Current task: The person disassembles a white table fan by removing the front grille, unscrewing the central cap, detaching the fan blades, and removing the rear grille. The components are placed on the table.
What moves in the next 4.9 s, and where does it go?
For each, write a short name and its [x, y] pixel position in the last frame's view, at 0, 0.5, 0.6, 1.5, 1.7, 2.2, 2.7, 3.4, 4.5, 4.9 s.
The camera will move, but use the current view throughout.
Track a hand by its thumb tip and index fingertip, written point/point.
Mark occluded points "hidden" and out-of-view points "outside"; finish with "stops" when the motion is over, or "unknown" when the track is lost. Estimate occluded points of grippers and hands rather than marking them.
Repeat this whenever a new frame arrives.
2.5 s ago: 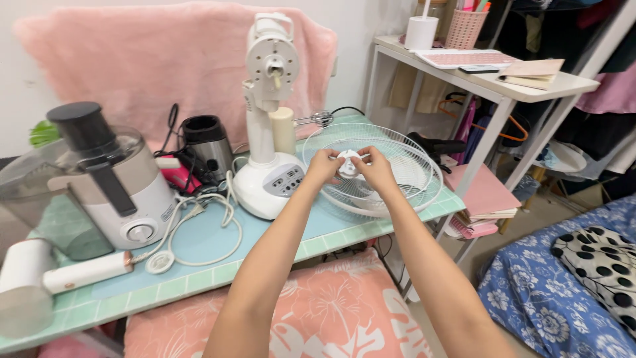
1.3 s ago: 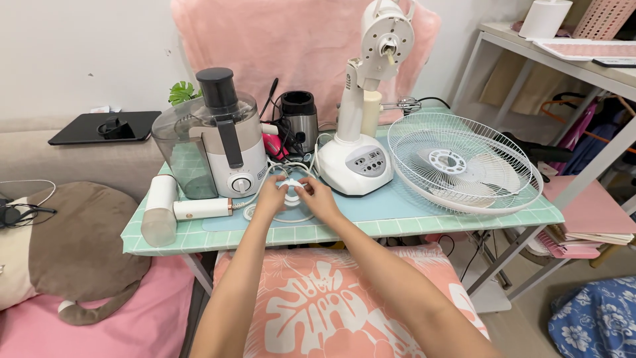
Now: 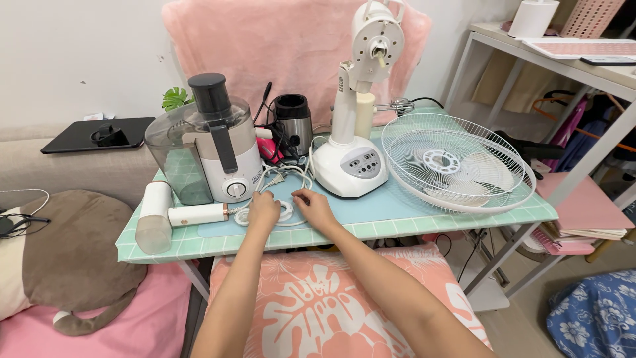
white wire rear fan grille: [449, 160] [449, 160] [449, 160] [449, 160] [440, 152] [436, 154] [445, 131] [474, 86] [375, 57] [372, 52]
left hand: [278, 203]/[272, 197] [303, 187]/[294, 178] [314, 183]/[306, 174] [390, 148]/[365, 128] [389, 145]/[362, 129] [380, 145]/[361, 135] [377, 138]/[372, 114] [388, 105]/[384, 64] [272, 101]/[263, 81] [282, 99]/[273, 81]
right hand: [296, 200]/[294, 195] [319, 178]/[315, 174] [331, 170]/[326, 165] [461, 137]/[459, 133] [483, 143]/[484, 138] [490, 164]/[500, 159] [508, 149]/[518, 133] [539, 125]/[549, 110] [472, 72]/[482, 50] [472, 62]/[481, 41]

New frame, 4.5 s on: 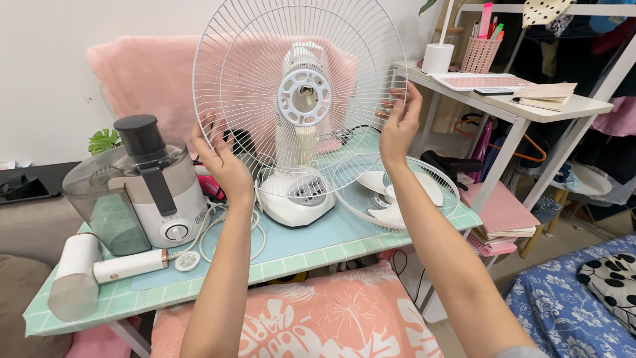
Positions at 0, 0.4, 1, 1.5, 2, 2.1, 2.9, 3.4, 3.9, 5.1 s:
white wire rear fan grille: [303, 96] [303, 91] [305, 85] [301, 81] [304, 85] [306, 84] stops
left hand: [215, 136]/[204, 116] [226, 132]/[215, 115] [229, 126]/[218, 107] [229, 122]/[218, 103] [240, 132]/[220, 116] [241, 132]/[220, 121] [242, 131]/[219, 116] [305, 115]/[304, 81] [299, 111]/[309, 67] [289, 110]/[299, 74]
right hand: [400, 101]/[405, 82] [398, 93]/[403, 75] [397, 90]/[404, 73] [393, 89]/[401, 72] [392, 88]/[399, 73] [389, 90]/[397, 74] [391, 84]/[393, 69] [390, 84]/[395, 68] [389, 84]/[396, 69] [286, 164]/[296, 147]

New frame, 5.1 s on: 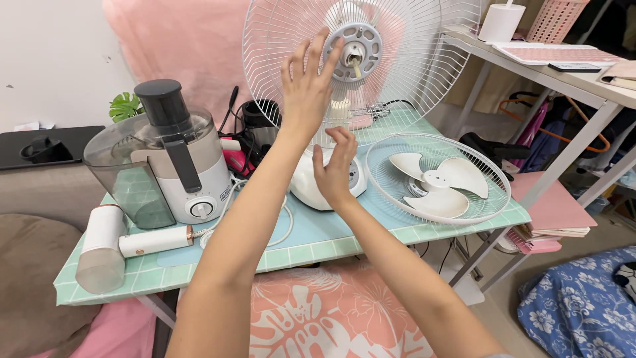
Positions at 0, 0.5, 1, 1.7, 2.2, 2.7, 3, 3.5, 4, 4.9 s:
white plastic lock nut: hidden hidden [250, 237] [250, 237] [255, 241] [303, 192] [352, 133] [370, 104] [366, 78] [359, 59]
left hand: [322, 85]/[339, 41] [328, 96]/[343, 48] [313, 148]/[304, 102] [266, 240]/[239, 211] [267, 244]/[247, 213] [303, 191]/[286, 153] [353, 149]/[334, 90] [353, 117]/[345, 78] [347, 91]/[346, 59] [342, 67]/[344, 41]
right hand: [315, 149]/[328, 130] [335, 134]/[354, 113] [323, 154]/[339, 133] [280, 203]/[283, 181] [281, 218]/[282, 195] [300, 184]/[310, 158] [354, 135]/[372, 110] [372, 113]/[385, 94] [372, 90]/[378, 75] [363, 69]/[370, 55]

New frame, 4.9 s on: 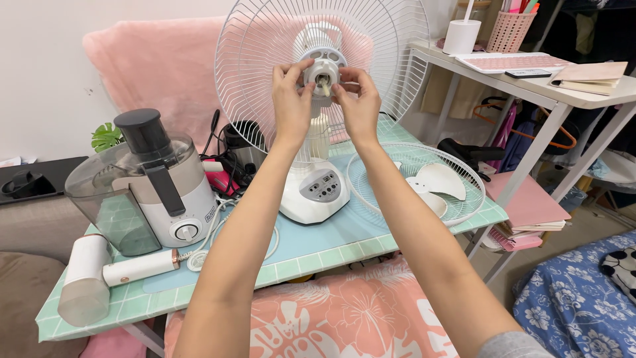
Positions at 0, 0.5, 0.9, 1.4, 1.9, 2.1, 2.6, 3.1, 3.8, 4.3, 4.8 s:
left hand: [313, 84]/[312, 60] [312, 85]/[315, 63] [313, 80]/[319, 66] [308, 75]/[325, 48] [306, 72]/[315, 61] [304, 71]/[315, 58] [306, 67]/[317, 56] [317, 85]/[331, 48] [326, 91]/[332, 45] [327, 97]/[330, 47] [317, 92]/[328, 47]
right hand: [333, 85]/[338, 71] [333, 82]/[337, 74] [333, 80]/[337, 76] [333, 80]/[336, 74] [334, 83]/[338, 70] [334, 80]/[338, 67] [335, 79]/[340, 63] [333, 79]/[341, 65] [331, 83]/[336, 62] [327, 89]/[329, 67] [315, 89]/[324, 64]

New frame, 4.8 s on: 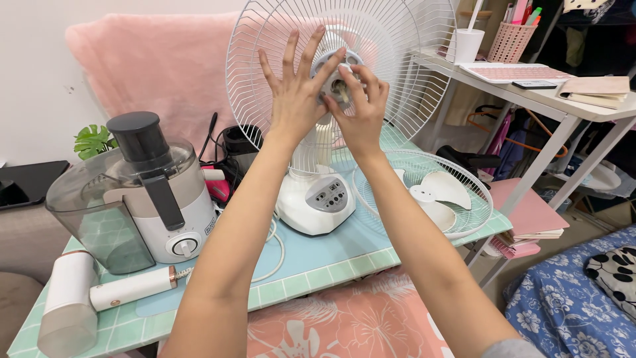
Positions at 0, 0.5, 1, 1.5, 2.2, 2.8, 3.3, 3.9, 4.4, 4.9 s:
white plastic lock nut: [339, 87] [338, 85] [339, 84] [343, 81] [343, 82] [345, 84] [345, 83] [349, 81] stops
left hand: [329, 101]/[347, 55] [336, 104]/[345, 57] [345, 109]/[342, 60] [339, 109]/[344, 60] [337, 109]/[348, 56] [334, 99]/[351, 62] [331, 102]/[345, 57] [338, 99]/[343, 57] [335, 96]/[347, 51] [334, 92]/[347, 46]
right hand: [329, 99]/[343, 73] [331, 102]/[342, 67] [344, 101]/[343, 64] [339, 102]/[352, 67] [333, 104]/[354, 72] [324, 101]/[357, 71] [328, 92]/[357, 74] [330, 94]/[361, 70] [330, 93]/[355, 62] [331, 96]/[357, 56]

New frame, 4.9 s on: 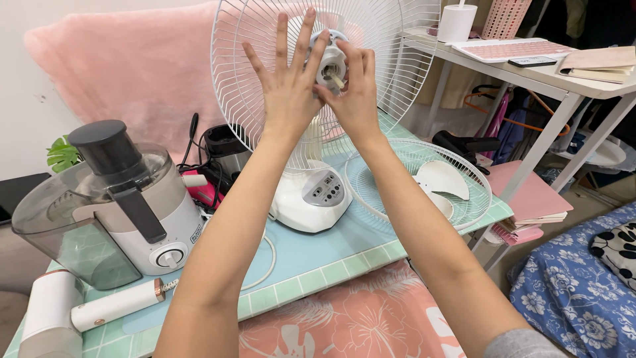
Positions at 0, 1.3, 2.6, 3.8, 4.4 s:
right hand: [313, 90]/[337, 45] [311, 84]/[337, 53] [313, 88]/[336, 59] [312, 86]/[339, 62] [311, 90]/[341, 53]

